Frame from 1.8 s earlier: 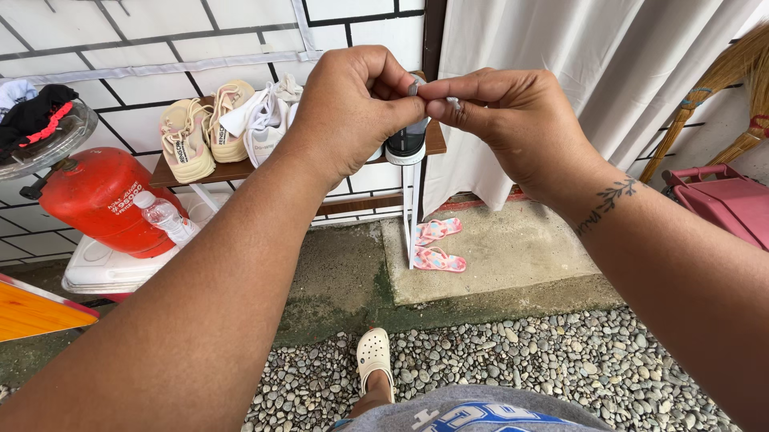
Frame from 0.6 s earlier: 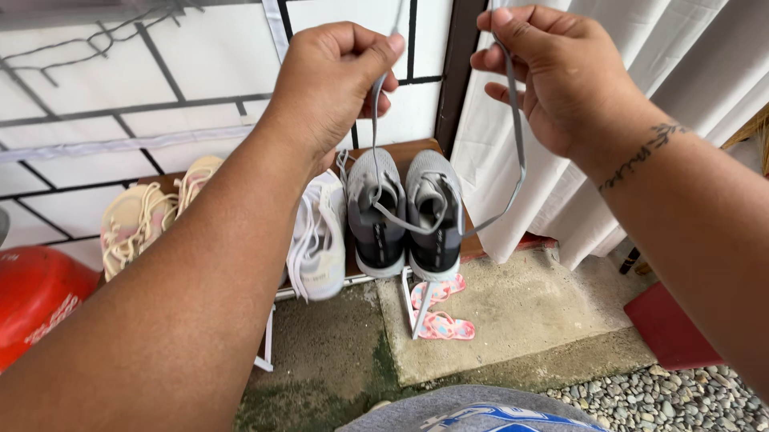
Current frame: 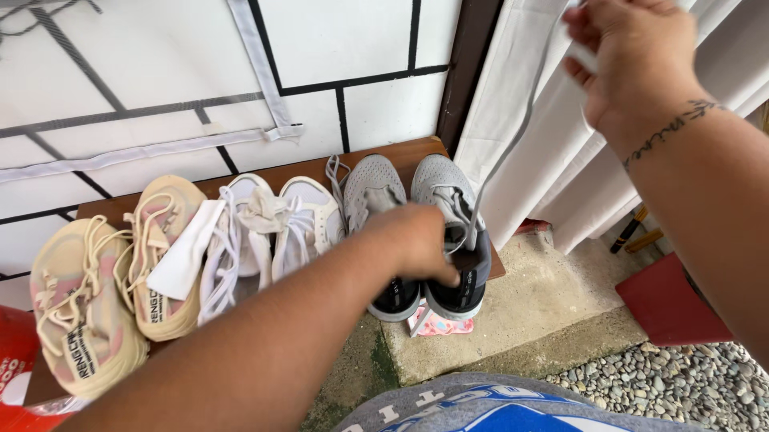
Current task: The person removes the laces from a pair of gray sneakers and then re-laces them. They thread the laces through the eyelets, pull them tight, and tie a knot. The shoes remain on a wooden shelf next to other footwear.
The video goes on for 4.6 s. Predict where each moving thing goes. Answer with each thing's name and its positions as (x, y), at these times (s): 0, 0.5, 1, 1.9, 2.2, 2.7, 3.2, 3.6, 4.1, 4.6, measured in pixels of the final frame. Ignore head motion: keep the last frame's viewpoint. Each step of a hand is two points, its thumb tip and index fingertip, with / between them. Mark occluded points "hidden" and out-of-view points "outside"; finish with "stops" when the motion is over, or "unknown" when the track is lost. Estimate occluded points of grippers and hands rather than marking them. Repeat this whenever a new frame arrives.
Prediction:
gray shoelace: (485, 186) (433, 173) (399, 173) (416, 153) (437, 130) (391, 105) (392, 115) (426, 150) (436, 144) (428, 146)
left hand: (445, 277)/(433, 251) (351, 121)/(334, 122) (421, 58)/(419, 79) (388, 117)/(384, 121) (428, 122)/(418, 147) (295, 70)/(299, 83) (280, 102)/(291, 99) (404, 136)/(403, 148) (413, 169)/(413, 169) (411, 181)/(415, 172)
right hand: outside/(597, 7) outside/(621, 2) (449, 106)/(448, 107) (432, 164)/(438, 162) (441, 129)/(441, 128) (456, 136)/(459, 145) (479, 137)/(480, 147) (446, 165)/(462, 149) (426, 184)/(431, 196) (416, 194)/(423, 200)

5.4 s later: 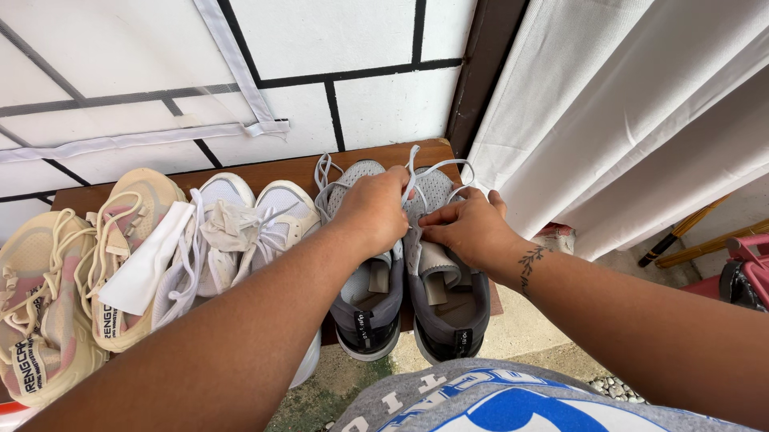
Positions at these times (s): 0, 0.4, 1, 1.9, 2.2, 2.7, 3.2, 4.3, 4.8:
gray shoelace: (430, 170) (427, 173) (432, 171) (434, 181) (433, 183) (429, 203) (456, 223) (454, 220) (433, 221)
left hand: (404, 216)/(406, 196) (408, 222)/(395, 198) (410, 227)/(387, 204) (409, 224)/(396, 205) (419, 228)/(397, 208) (418, 236)/(382, 203) (412, 195)/(408, 194) (408, 204)/(404, 215) (412, 222)/(402, 223)
right hand: (424, 236)/(422, 232) (425, 237)/(425, 231) (419, 231)/(424, 239) (427, 235)/(427, 232) (427, 238)/(431, 231) (462, 213)/(462, 215) (528, 168)/(529, 176) (516, 208)/(532, 218) (448, 244)/(468, 258)

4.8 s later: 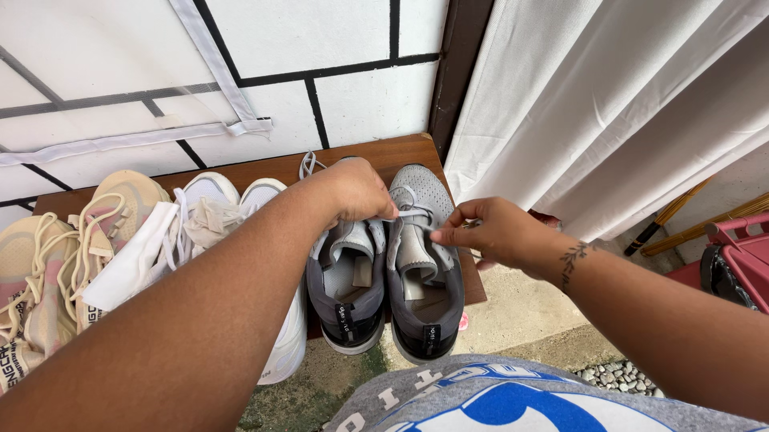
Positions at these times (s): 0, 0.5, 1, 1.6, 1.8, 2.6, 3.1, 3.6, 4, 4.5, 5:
gray shoelace: (418, 215) (452, 204) (428, 216) (448, 214) (442, 232) (400, 191) (354, 138) (365, 156) (393, 125) (431, 158) (380, 103)
left hand: (397, 216)/(387, 217) (393, 211)/(380, 210) (407, 213)/(394, 212) (393, 205)/(379, 180) (404, 190)/(390, 194) (321, 77)/(318, 104) (294, 19)/(289, 56) (272, 13)/(279, 33) (368, 192)/(361, 190) (378, 58)/(401, 122) (203, 54)/(230, 48)
right hand: (434, 237)/(454, 250) (491, 188)/(500, 205) (426, 228)/(434, 226) (492, 199)/(502, 209) (453, 202)/(459, 223) outside/(398, 29) (382, 163)/(398, 153) (390, 191)/(387, 188) outside (443, 37)/(436, 38) (462, 112)/(441, 123)

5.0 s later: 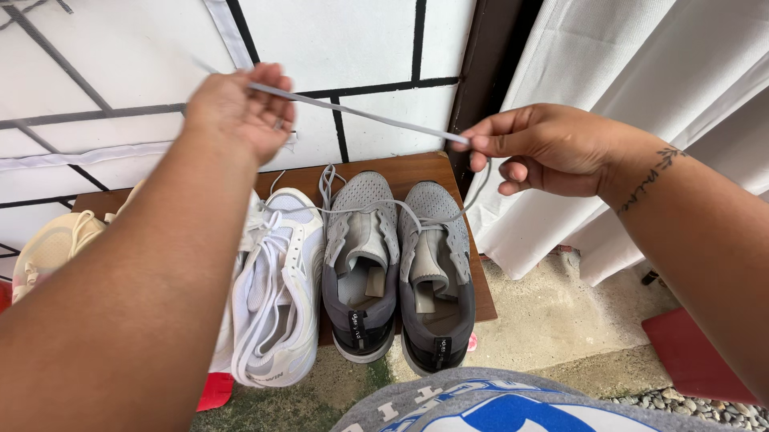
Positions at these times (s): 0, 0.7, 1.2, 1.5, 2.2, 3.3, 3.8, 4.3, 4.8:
gray shoelace: (402, 125) (411, 81) (522, 138) (486, 150) (419, 123) (486, 190) (460, 204) stops
left hand: (244, 75)/(268, 70) outside/(209, 6) (478, 205)/(467, 191) (396, 167)/(395, 175) (386, 51)/(387, 67) (482, 177)/(472, 188) (442, 229)/(433, 227) (444, 235)/(445, 228) (446, 239)/(445, 232)
right hand: (480, 137)/(460, 146) (500, 120)/(496, 130) (626, 9)/(608, 44) (704, 120)/(667, 126) (588, 211)/(571, 212) (486, 196)/(497, 197) (468, 220)/(473, 230) (468, 221)/(470, 237) (467, 226)/(474, 238)

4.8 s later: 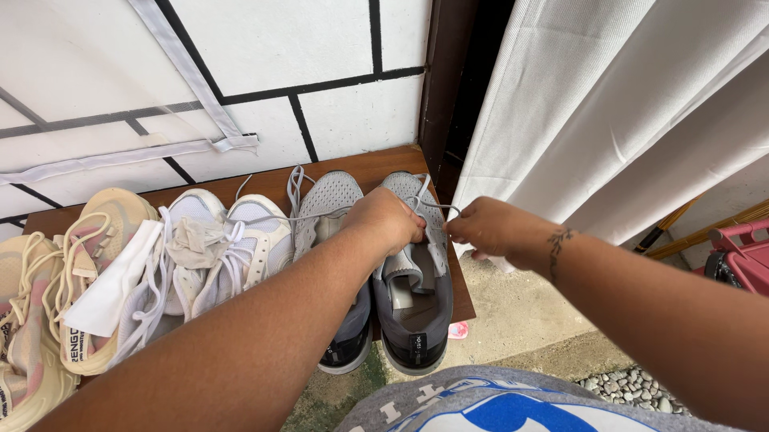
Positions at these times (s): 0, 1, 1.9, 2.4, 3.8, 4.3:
gray shoelace: (433, 204) (425, 208) (392, 220) (400, 228) (434, 225) (423, 220)
left hand: (422, 241)/(421, 234) (412, 236)/(420, 232) (337, 220)/(326, 217) (371, 255)/(366, 247) (399, 233)/(386, 239) (390, 219)/(378, 224)
right hand: (443, 226)/(452, 236) (425, 232)/(438, 239) (437, 242)/(440, 235) (425, 154)/(422, 154) (458, 219)/(460, 235) (422, 256)/(447, 211)

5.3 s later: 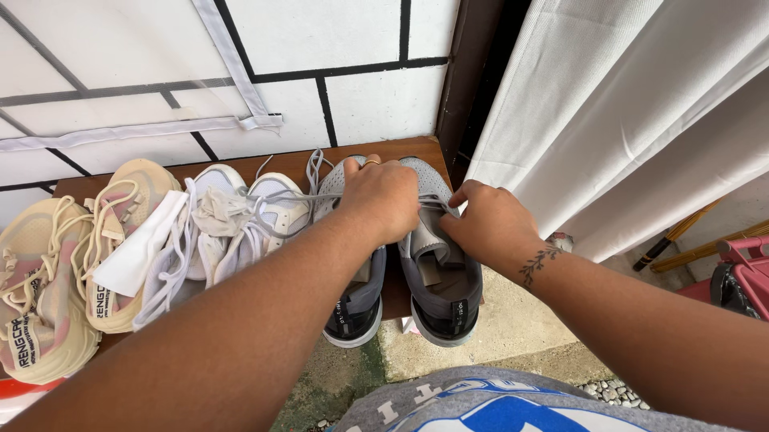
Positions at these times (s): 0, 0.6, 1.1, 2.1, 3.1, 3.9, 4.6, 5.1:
gray shoelace: (433, 202) (425, 203) (429, 201) (417, 203) (417, 126) (424, 173) (431, 180) (431, 190)
left hand: (414, 212)/(401, 210) (421, 219)/(402, 213) (419, 225)/(401, 229) (396, 185)/(372, 202) (299, 112)/(311, 125) (407, 196)/(410, 192) (412, 206)/(420, 202) (412, 217)/(405, 184)
right hand: (445, 224)/(457, 207) (440, 269)/(444, 208) (442, 264)/(450, 214) (453, 256)/(450, 212) (518, 144)/(514, 153) (437, 212)/(447, 211) (433, 222)/(430, 225) (422, 228)/(424, 226)

